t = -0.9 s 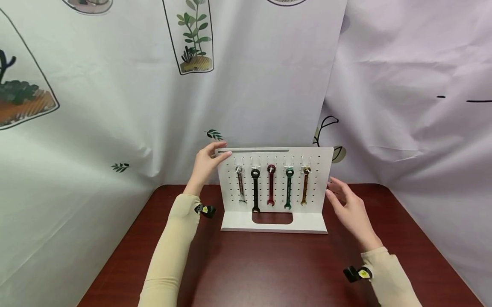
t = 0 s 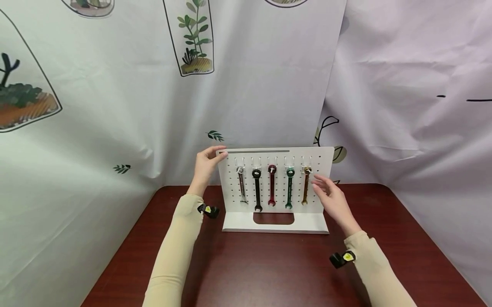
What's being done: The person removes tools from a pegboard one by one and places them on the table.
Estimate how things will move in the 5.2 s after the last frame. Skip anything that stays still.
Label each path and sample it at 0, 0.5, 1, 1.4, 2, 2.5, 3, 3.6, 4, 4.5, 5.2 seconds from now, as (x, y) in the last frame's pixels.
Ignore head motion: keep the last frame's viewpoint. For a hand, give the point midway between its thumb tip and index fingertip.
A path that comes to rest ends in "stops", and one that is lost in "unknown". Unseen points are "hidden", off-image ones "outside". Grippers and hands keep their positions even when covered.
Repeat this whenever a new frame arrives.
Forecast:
gold wrench: (306, 186) (306, 186) (306, 187) (307, 190) (308, 191) (310, 193) (313, 194) (327, 196) (337, 201) (338, 212) (339, 226)
right hand: (312, 182) (307, 181) (305, 182) (306, 184) (306, 184) (307, 187) (311, 188) (326, 190) (335, 195) (336, 205) (336, 219)

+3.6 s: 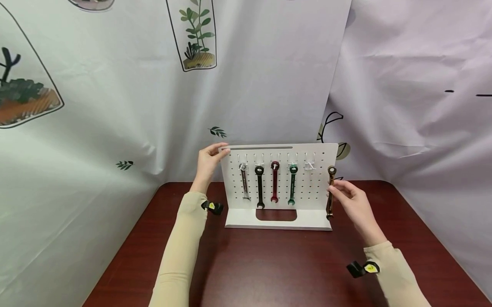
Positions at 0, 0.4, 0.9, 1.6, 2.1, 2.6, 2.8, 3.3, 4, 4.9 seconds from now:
gold wrench: (331, 193) (341, 198) (342, 209) (343, 223) (342, 228) (341, 229) (340, 230) stops
right hand: (329, 187) (339, 192) (339, 202) (340, 216) (338, 222) (337, 224) (337, 224) (335, 226) (334, 226) (325, 209)

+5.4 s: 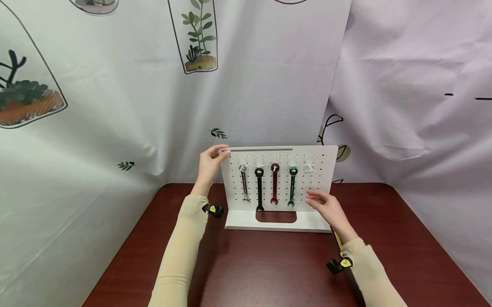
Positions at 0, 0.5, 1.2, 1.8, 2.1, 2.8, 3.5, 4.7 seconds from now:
green wrench: (292, 187) (292, 187) (291, 191) (292, 192) (292, 191) (297, 192) (315, 194) (351, 217)
right hand: (305, 197) (293, 192) (288, 192) (289, 191) (289, 191) (294, 193) (313, 195) (349, 214)

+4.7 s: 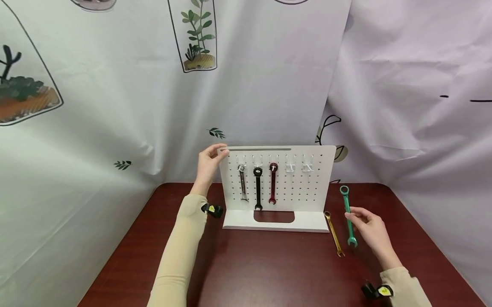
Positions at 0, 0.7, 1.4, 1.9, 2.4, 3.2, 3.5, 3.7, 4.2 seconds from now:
green wrench: (348, 217) (343, 232) (341, 238) (343, 241) (345, 243) (346, 242) (342, 241) stops
right hand: (347, 213) (344, 232) (343, 238) (343, 241) stops

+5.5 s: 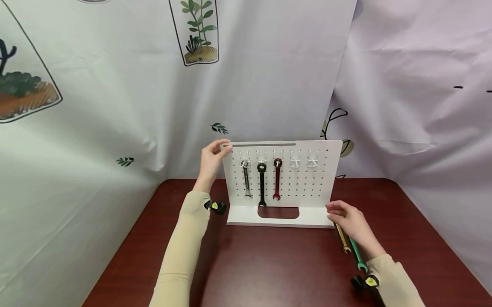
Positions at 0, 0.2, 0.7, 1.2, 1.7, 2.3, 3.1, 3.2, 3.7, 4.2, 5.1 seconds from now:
red wrench: (278, 179) (278, 179) (278, 179) (278, 179) (276, 182) (279, 183) (278, 185) (278, 186) (279, 189) (281, 192) (313, 194)
right hand: (326, 212) (312, 204) (289, 185) (277, 177) (272, 184) (274, 186) (274, 189) (274, 190) (274, 192) (275, 196) (309, 196)

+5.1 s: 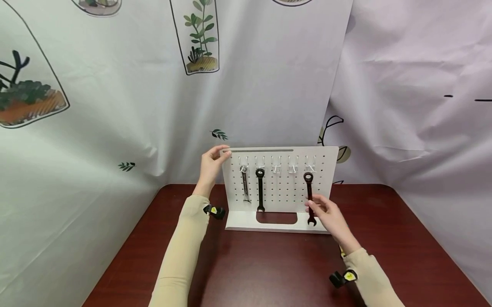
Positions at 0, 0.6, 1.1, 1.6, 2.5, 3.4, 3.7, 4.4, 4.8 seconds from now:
red wrench: (310, 199) (350, 199) (357, 213) (355, 224) (353, 231) stops
right hand: (306, 201) (348, 201) (356, 214) (354, 224) (352, 228) (353, 232) (353, 232) (350, 223) (343, 214)

